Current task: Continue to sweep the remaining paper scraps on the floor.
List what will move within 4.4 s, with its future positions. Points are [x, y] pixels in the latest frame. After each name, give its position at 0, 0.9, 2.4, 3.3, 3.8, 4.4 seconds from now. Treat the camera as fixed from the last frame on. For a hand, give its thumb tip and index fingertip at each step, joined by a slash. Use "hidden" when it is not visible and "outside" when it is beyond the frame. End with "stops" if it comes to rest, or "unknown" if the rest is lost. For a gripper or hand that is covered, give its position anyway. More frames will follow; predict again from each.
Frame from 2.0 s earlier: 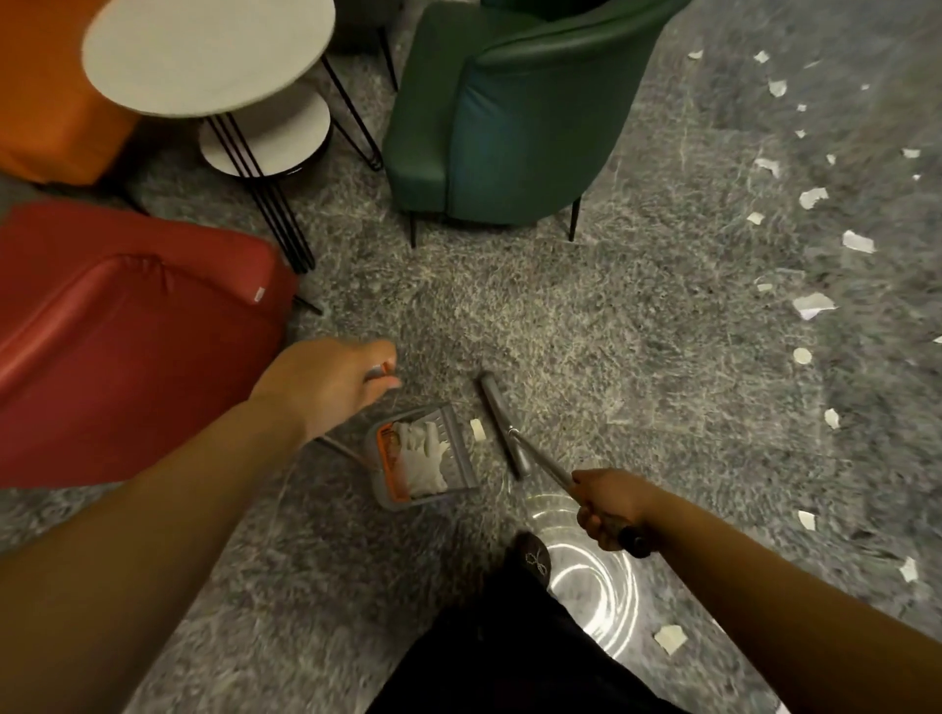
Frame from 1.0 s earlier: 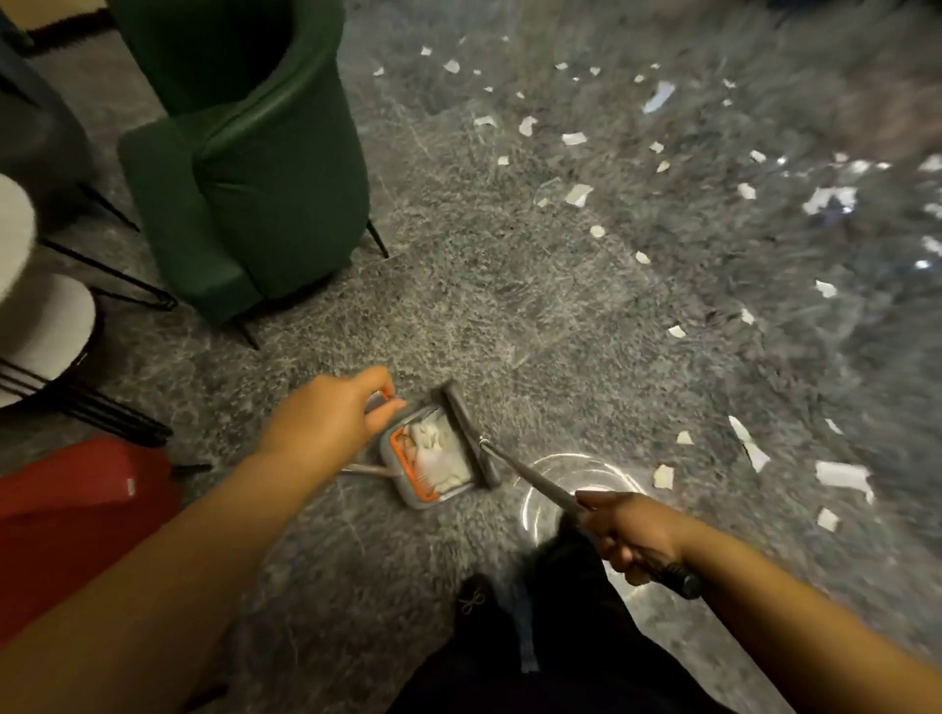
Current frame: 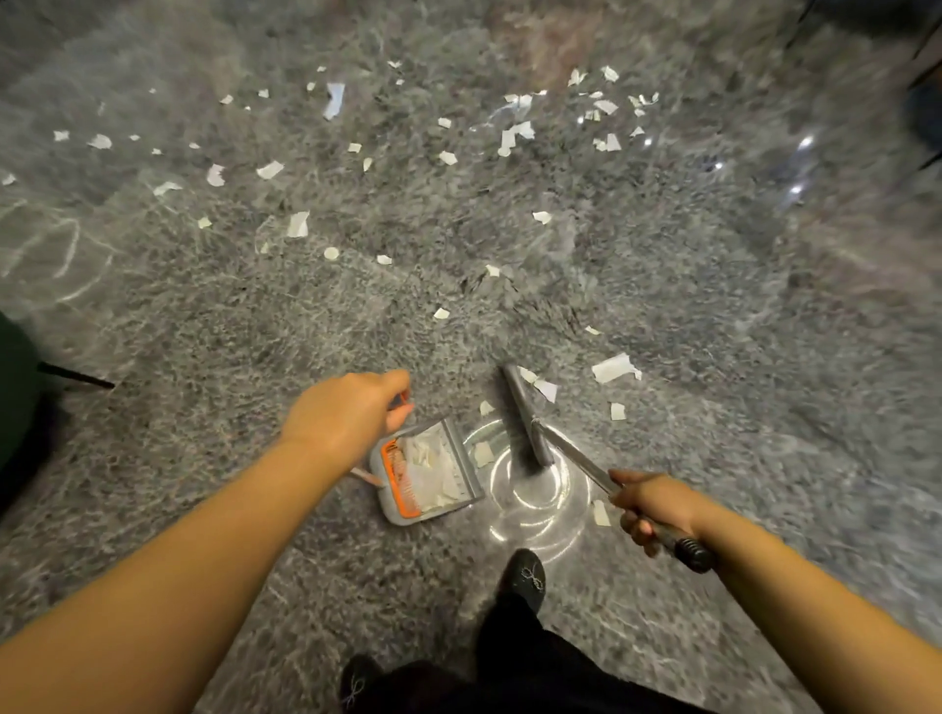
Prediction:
grey dustpan with orange comb: [427, 471] [438, 433] [452, 476] [522, 465] [500, 463] [576, 467]
grey broom with metal handle: [556, 439] [547, 436] [615, 541] [631, 524] [541, 512] [652, 520]
pile of white paper scraps: [431, 470] [441, 431] [459, 475] [528, 465] [508, 463] [583, 467]
left hand: [411, 402]/[397, 393] [408, 367]/[395, 361] [448, 380]/[435, 375] [527, 362]/[516, 356] [523, 373]/[512, 365] [568, 371]/[557, 368]
right hand: [615, 500]/[603, 471] [604, 482]/[585, 463] [643, 633]/[637, 599] [652, 595]/[635, 574] [582, 583]/[570, 548] [686, 610]/[673, 567]

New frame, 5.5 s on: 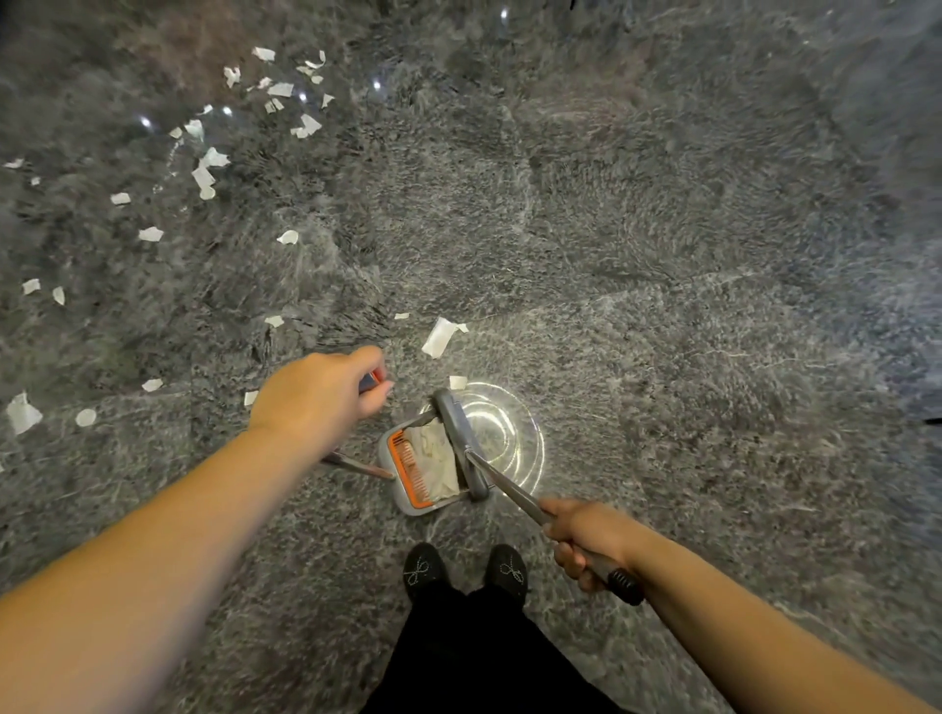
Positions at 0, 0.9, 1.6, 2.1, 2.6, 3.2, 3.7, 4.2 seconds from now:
grey dustpan with orange comb: [424, 464] [333, 344] [354, 259] [331, 255] [303, 274] [339, 222] [404, 148] [411, 125]
grey broom with metal handle: [493, 474] [465, 331] [469, 247] [449, 273] [386, 315] [425, 235] [522, 157] [513, 152]
pile of white paper scraps: [433, 461] [335, 340] [356, 258] [334, 254] [305, 272] [344, 221] [408, 146] [415, 124]
left hand: [387, 378]/[374, 379] [284, 276]/[269, 278] [294, 223]/[278, 214] [285, 210]/[270, 215] [282, 231]/[264, 228] [291, 182]/[280, 184] [372, 93]/[358, 95] [373, 79]/[357, 79]
right hand: [552, 530]/[528, 498] [508, 368]/[495, 351] [512, 284]/[499, 273] [490, 299]/[476, 295] [438, 328]/[425, 323] [475, 264]/[465, 256] [561, 167]/[551, 175] [547, 168]/[539, 172]

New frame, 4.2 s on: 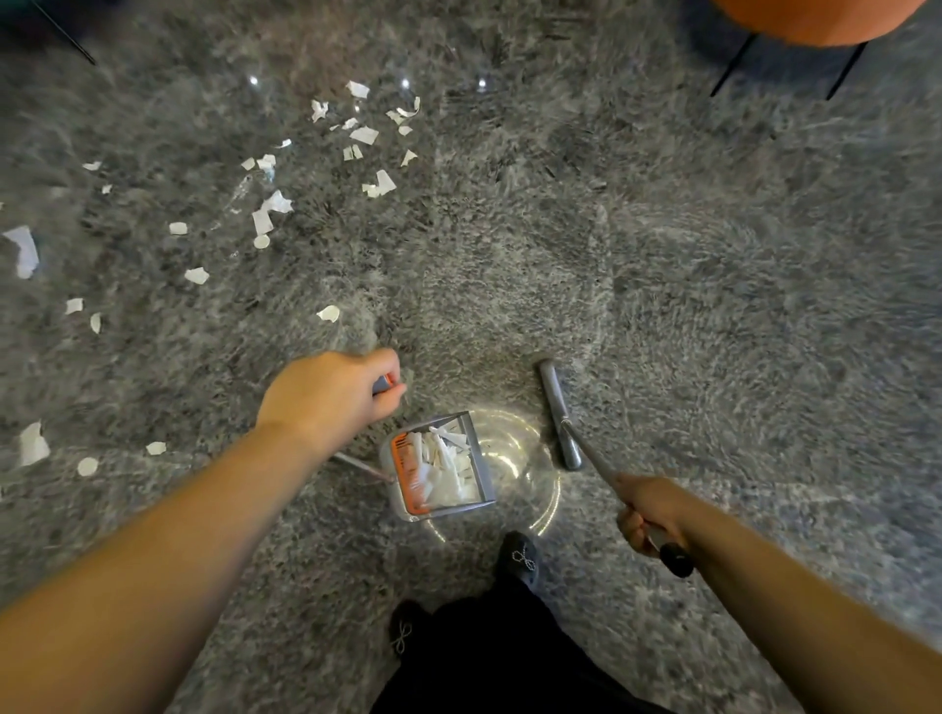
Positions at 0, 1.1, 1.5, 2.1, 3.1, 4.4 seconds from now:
grey dustpan with orange comb: [437, 467] [323, 559] [208, 597] [157, 605] [439, 366] outside
grey broom with metal handle: [580, 442] [436, 526] [383, 511] [343, 536] [528, 388] outside
pile of white paper scraps: [443, 465] [326, 548] [212, 583] [163, 596] [452, 359] outside
left hand: [403, 385]/[382, 383] [257, 490]/[231, 493] [119, 541]/[91, 541] [94, 528]/[72, 535] [396, 296]/[378, 296] outside
right hand: [619, 487]/[607, 490] [504, 580]/[481, 570] [450, 554]/[437, 533] [380, 560]/[371, 565] [602, 436]/[581, 428] outside

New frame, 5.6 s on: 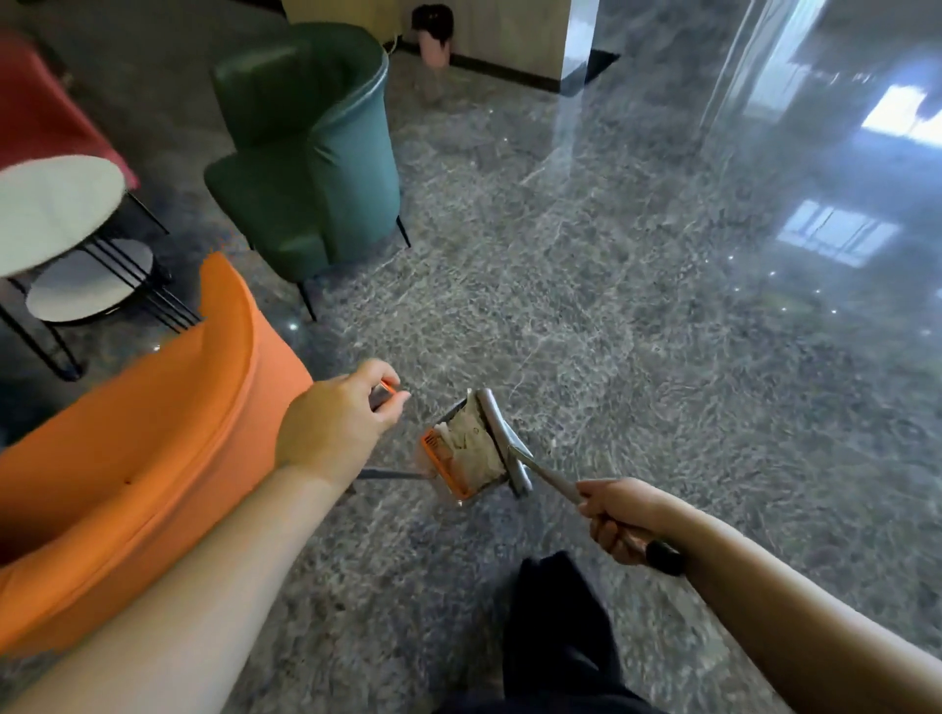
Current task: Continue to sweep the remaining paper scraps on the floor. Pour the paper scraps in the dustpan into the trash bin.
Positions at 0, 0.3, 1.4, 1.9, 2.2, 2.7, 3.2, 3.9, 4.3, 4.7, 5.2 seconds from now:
grey dustpan with orange comb: [464, 450] [467, 267] [457, 21] outside outside outside outside outside outside outside outside
grey broom with metal handle: [533, 464] [524, 303] [490, 63] [469, 8] outside outside outside outside outside outside outside
pile of white paper scraps: [471, 446] [474, 264] [460, 19] outside outside outside outside outside outside outside outside
left hand: [406, 396]/[394, 391] [422, 236]/[410, 226] [436, 4]/[430, 5] outside outside outside outside outside outside outside outside
right hand: [591, 512]/[568, 494] [560, 319]/[548, 318] [512, 75]/[504, 68] [489, 14]/[483, 16] outside outside outside outside outside outside outside

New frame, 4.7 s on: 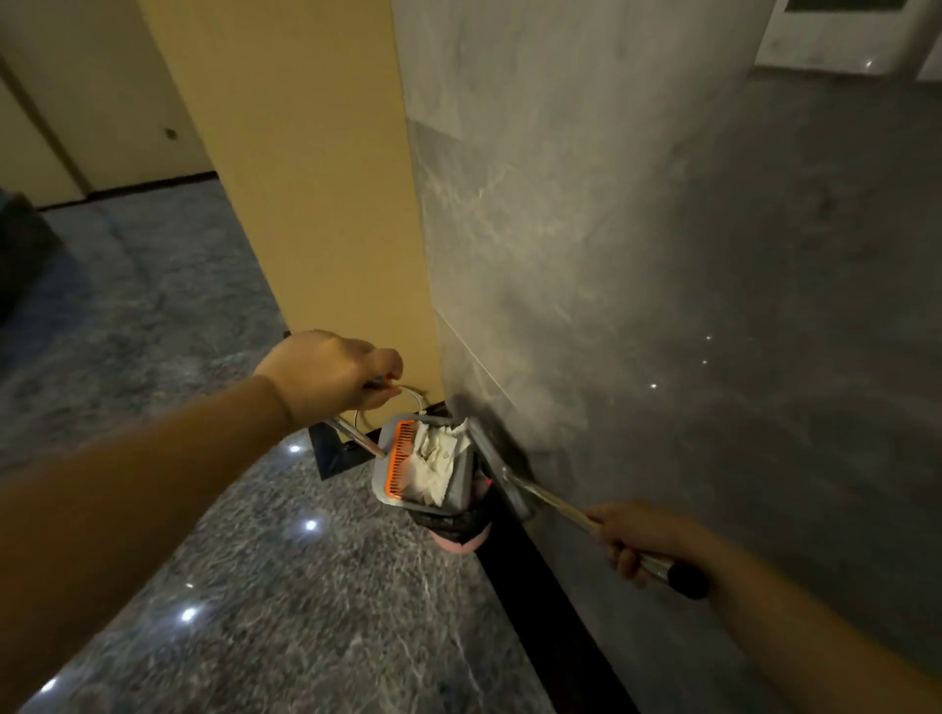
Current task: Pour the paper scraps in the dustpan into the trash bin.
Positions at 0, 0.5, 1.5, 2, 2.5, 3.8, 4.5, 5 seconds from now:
grey dustpan with orange comb: [422, 464] [498, 431] [505, 442] [495, 429] [502, 430] [487, 434] [472, 412] [468, 430]
grey broom with metal handle: [536, 490] [586, 481] [584, 500] [573, 498] [577, 502] [565, 486] [566, 480] [561, 479]
pile of white paper scraps: [434, 461] [448, 456] [445, 454] [442, 448] [444, 455] [449, 478] stops
left hand: [386, 392]/[385, 368] [472, 387]/[475, 363] [523, 414]/[516, 384] [503, 402]/[492, 373] [505, 395]/[489, 369] [500, 391]/[486, 364] [501, 358]/[490, 329] [487, 363]/[474, 337]
right hand: [597, 537]/[579, 536] [640, 524]/[624, 515] [625, 536]/[610, 532] [625, 533]/[598, 523] [624, 533]/[600, 524] [599, 525]/[589, 514] [596, 512]/[586, 501] [599, 521]/[585, 503]

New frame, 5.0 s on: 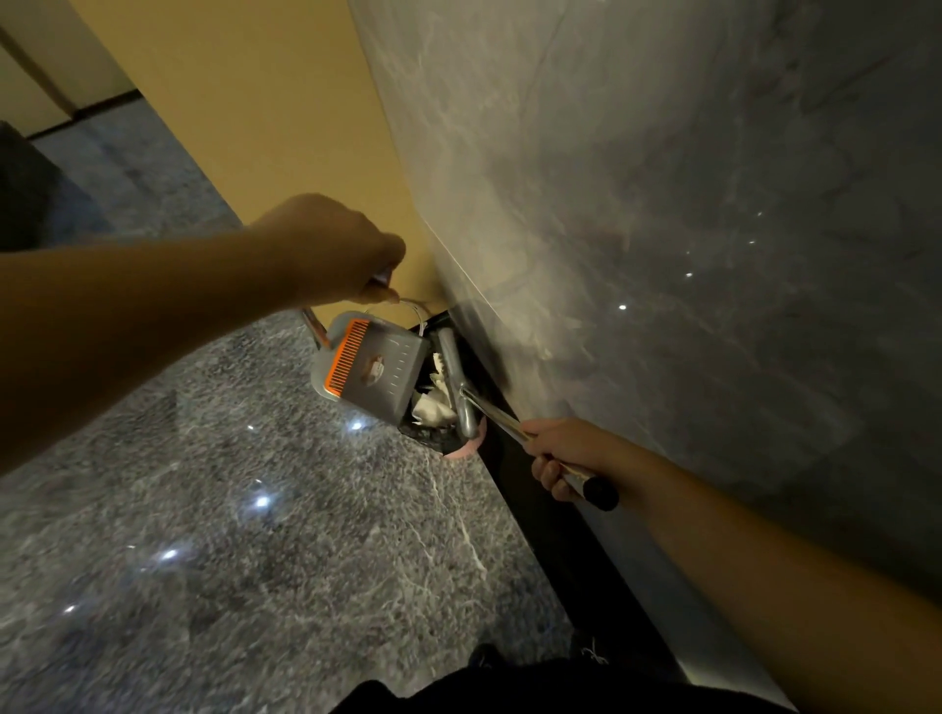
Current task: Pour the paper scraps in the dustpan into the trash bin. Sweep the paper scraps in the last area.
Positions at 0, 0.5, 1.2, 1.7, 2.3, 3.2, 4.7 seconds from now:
grey dustpan with orange comb: [371, 367] [369, 353] [336, 385] [206, 461] [172, 513] [125, 519] [239, 500]
grey broom with metal handle: [489, 409] [493, 428] [465, 417] [361, 447] [320, 474] [291, 500] [370, 461]
left hand: [387, 290]/[370, 259] [373, 275]/[351, 243] [281, 268]/[239, 247] [106, 307]/[43, 305] [38, 375]/outside outside [211, 455]/[191, 457]
right hand: [530, 450]/[511, 434] [532, 465]/[515, 454] [516, 454]/[490, 439] [416, 481]/[395, 461] [374, 511]/[345, 503] [362, 533]/[325, 520] [388, 482]/[394, 482]

